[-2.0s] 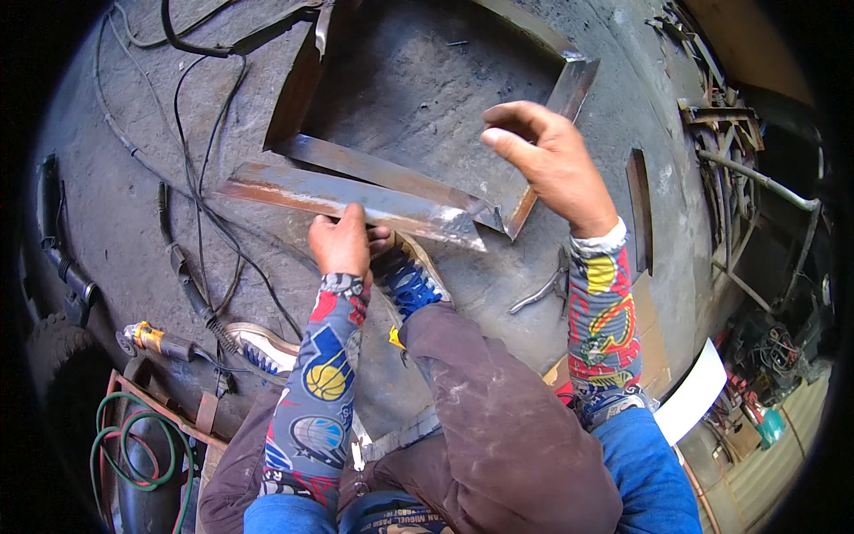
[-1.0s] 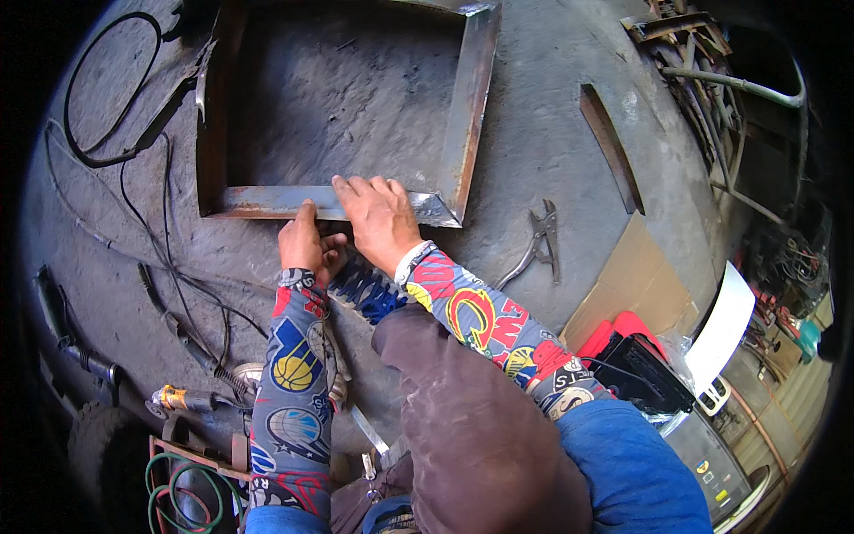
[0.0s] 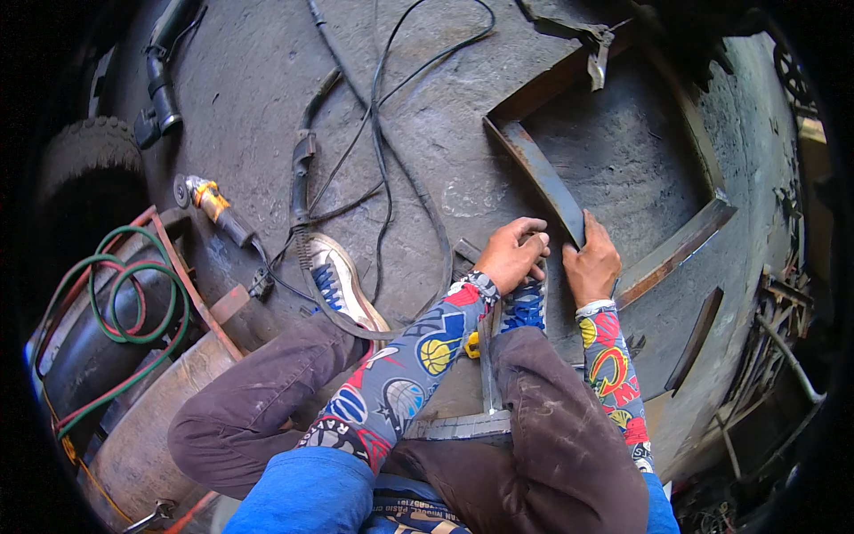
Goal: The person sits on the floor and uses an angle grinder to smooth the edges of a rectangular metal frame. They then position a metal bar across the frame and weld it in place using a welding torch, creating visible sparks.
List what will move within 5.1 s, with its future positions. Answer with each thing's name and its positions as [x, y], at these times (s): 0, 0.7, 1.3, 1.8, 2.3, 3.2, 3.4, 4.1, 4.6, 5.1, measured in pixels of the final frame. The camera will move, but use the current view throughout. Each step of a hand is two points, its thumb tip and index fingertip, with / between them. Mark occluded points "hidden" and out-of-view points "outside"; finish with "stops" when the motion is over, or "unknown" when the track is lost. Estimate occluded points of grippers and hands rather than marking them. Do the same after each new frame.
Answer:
loose angle-iron bar: [570, 216] [574, 194] [513, 196] [499, 201] [515, 202] [580, 207] [576, 226] [527, 215] [479, 161] [472, 163]
yellow angle grinder: [213, 206] [213, 206] [213, 206] [213, 206] [213, 206] [213, 204] [216, 212] [224, 175] [133, 162] hidden
left hand: [541, 235]/[541, 228] [459, 270]/[458, 268] [416, 274]/[419, 273] [432, 280]/[432, 276] [438, 285]/[438, 283] [246, 211]/[244, 222] [244, 218]/[236, 232] [238, 181]/[244, 186] [150, 255]/[184, 217] [144, 428]/[123, 337]
right hand: [571, 244]/[587, 211] [561, 216]/[574, 181] [542, 198]/[550, 179] [539, 195]/[545, 183] [545, 197]/[549, 187] [564, 219]/[572, 180] [565, 240]/[581, 197] [541, 223]/[556, 185] [441, 191]/[490, 129] unknown

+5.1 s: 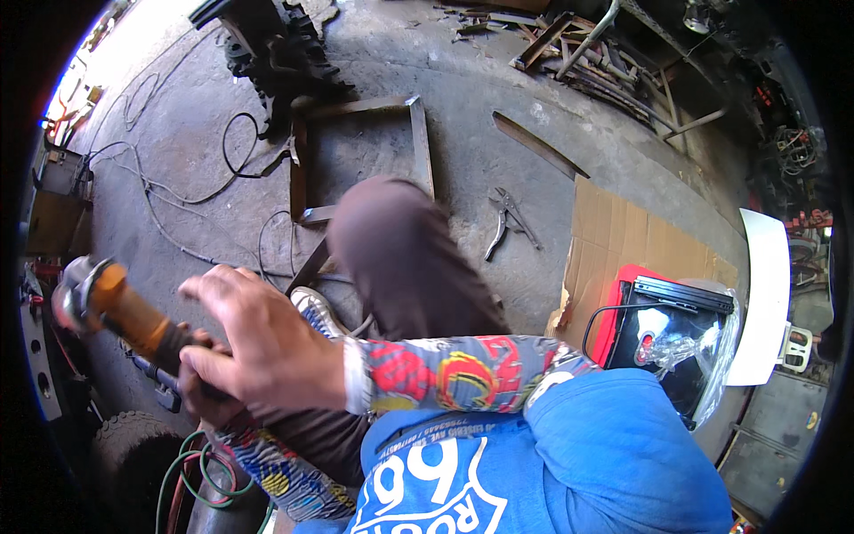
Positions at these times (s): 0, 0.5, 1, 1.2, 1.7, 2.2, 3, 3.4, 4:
yellow angle grinder: [140, 324] [342, 233] [405, 223] [407, 220] [413, 234] [409, 231] [423, 214] [424, 214] [426, 208]
left hand: [206, 376]/[194, 334] [359, 301]/[336, 281] [412, 295]/[382, 246] [410, 279]/[389, 234] [425, 282]/[397, 248] [406, 285]/[389, 258] [392, 251]/[397, 210] [388, 245]/[397, 210] [392, 236]/[400, 204]
right hand: [197, 360]/[195, 286] [332, 232]/[336, 239] [406, 213]/[399, 220] [438, 199]/[405, 212] [443, 217]/[410, 220] [402, 217]/[393, 226] [403, 211]/[388, 217] [405, 210]/[390, 218] [403, 203]/[391, 216]

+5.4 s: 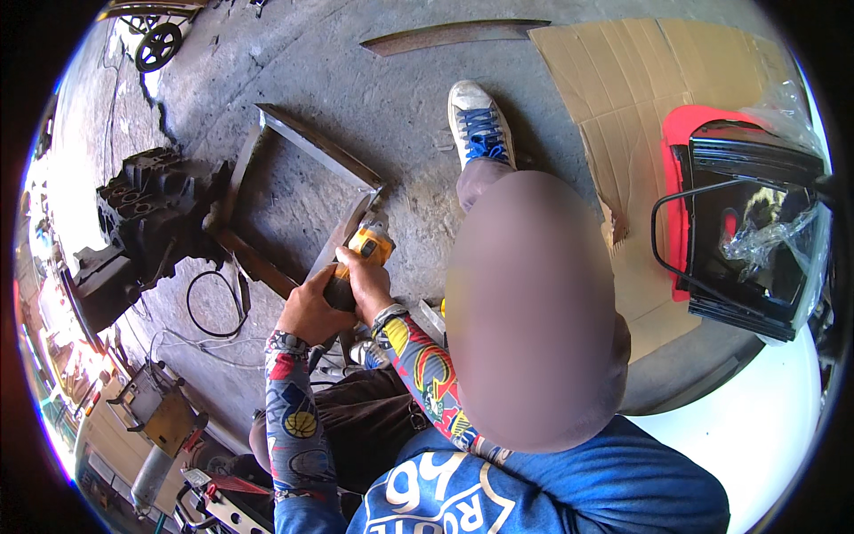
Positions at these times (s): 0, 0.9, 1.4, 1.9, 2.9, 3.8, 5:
yellow angle grinder: [362, 255] [362, 248] [368, 244] [371, 243] [359, 244] [359, 241] [363, 296]
left hand: [356, 318]/[337, 265] [355, 304]/[338, 258] [357, 287]/[345, 256] [361, 305]/[345, 263] [344, 308]/[332, 257] [340, 310]/[328, 252] [396, 332]/[362, 331]
right hand: [341, 245]/[346, 258] [357, 241]/[344, 255] [367, 236]/[352, 249] [364, 239]/[350, 248] [340, 238]/[343, 247] [338, 228]/[342, 238] [344, 298]/[355, 288]

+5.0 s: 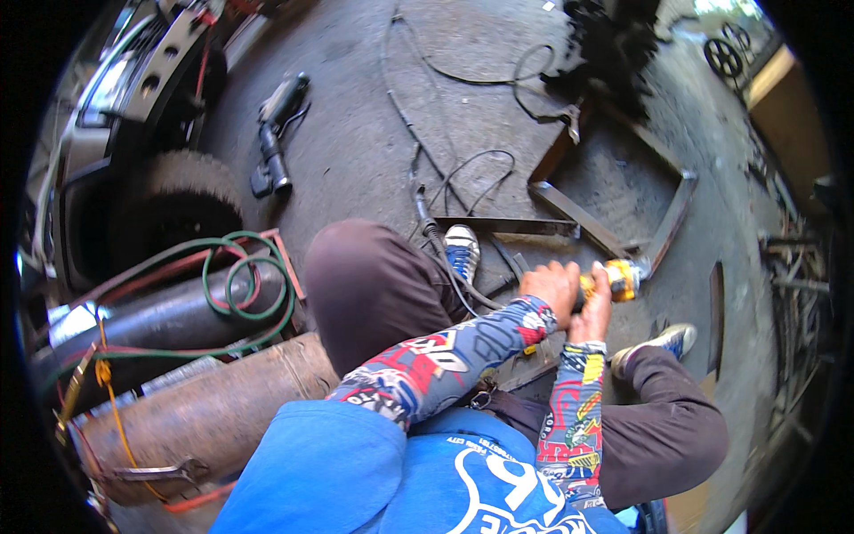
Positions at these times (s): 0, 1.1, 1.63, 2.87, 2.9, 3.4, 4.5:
yellow angle grinder: [603, 283] [629, 322] [608, 305] [618, 284] [617, 284] [615, 283] [616, 274]
left hand: [565, 311]/[563, 276] [591, 346]/[604, 311] [579, 316]/[593, 292] [601, 287]/[624, 268] [602, 287]/[626, 268] [605, 287]/[625, 264] [604, 274]/[624, 251]
right hand: [599, 264]/[592, 266] [639, 310]/[630, 298] [608, 295]/[597, 285] [607, 274]/[595, 258] [605, 274]/[593, 259] [609, 271]/[596, 260] [617, 257]/[593, 251]

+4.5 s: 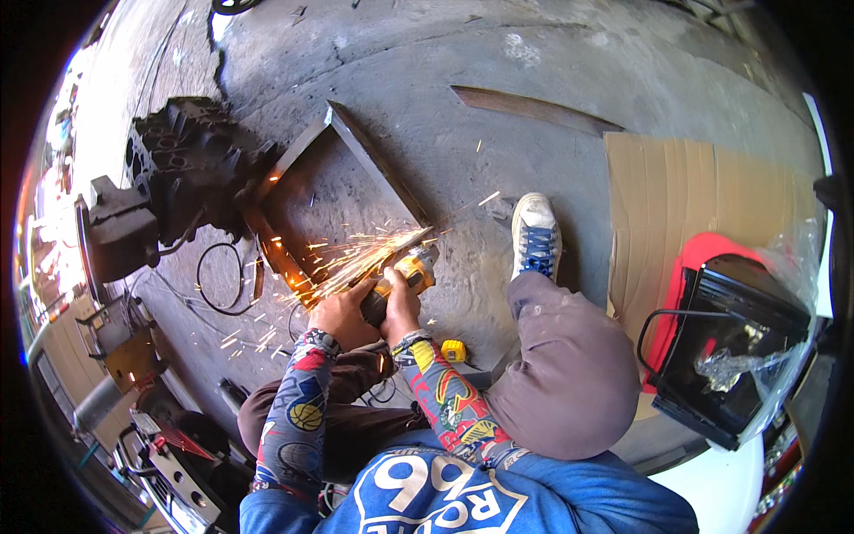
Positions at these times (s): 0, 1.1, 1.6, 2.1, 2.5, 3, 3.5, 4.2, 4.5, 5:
yellow angle grinder: [403, 278] [387, 272] [391, 271] [390, 268] [392, 268] [392, 266] [401, 263] stops
left hand: [376, 329]/[373, 277] [361, 325]/[355, 277] [359, 312]/[366, 268] [353, 306]/[361, 274] [358, 308]/[363, 272] [363, 311]/[362, 271] [374, 301]/[373, 268] [369, 302]/[372, 266] stops
right hand: [389, 266]/[384, 275] [371, 253]/[362, 257] [383, 255]/[370, 262] [383, 260]/[366, 265] [386, 259]/[368, 263] [389, 254]/[367, 265] [400, 252]/[376, 266] stops

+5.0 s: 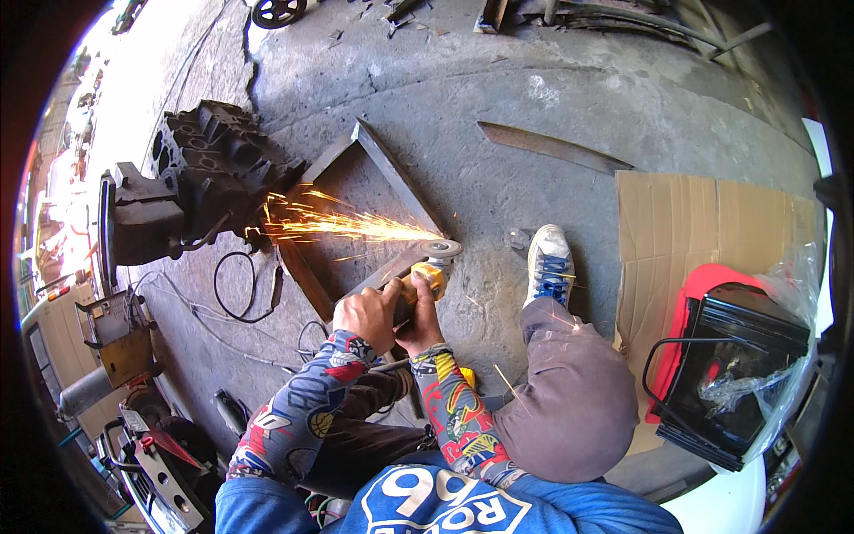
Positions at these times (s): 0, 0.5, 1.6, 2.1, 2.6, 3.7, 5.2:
yellow angle grinder: [422, 283] [418, 281] [397, 292] [356, 356] [314, 412] [308, 421] [315, 419]
left hand: [391, 326]/[396, 282] [385, 324]/[389, 283] [383, 341]/[371, 291] [381, 398]/[334, 358] [390, 433]/[358, 399] [314, 411]/[320, 411] [436, 391]/[437, 390]
right hand: [420, 275]/[397, 282] [415, 275]/[392, 280] [414, 278]/[381, 281] [362, 336]/[351, 324] [314, 433]/[309, 397] [285, 385]/[277, 346] [468, 296]/[472, 292]

